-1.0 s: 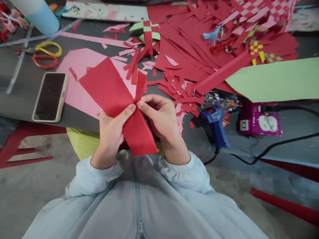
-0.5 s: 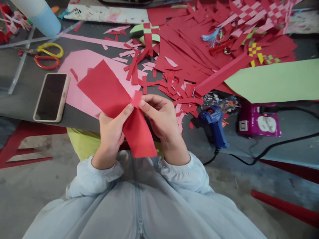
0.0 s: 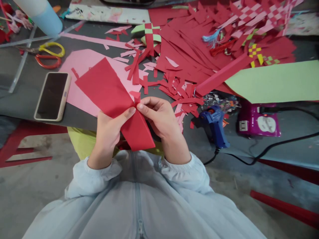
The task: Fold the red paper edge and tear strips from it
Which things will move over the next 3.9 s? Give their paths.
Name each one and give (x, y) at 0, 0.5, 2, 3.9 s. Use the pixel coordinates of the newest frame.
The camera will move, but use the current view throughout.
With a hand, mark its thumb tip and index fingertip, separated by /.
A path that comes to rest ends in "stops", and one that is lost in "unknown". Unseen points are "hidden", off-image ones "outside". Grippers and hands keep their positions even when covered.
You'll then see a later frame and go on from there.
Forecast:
red paper sheet: (116, 102) (113, 103) (106, 97) (129, 129)
left hand: (136, 108)/(127, 102) (135, 106)/(126, 100) (133, 110)/(126, 103) (127, 110)/(124, 113)

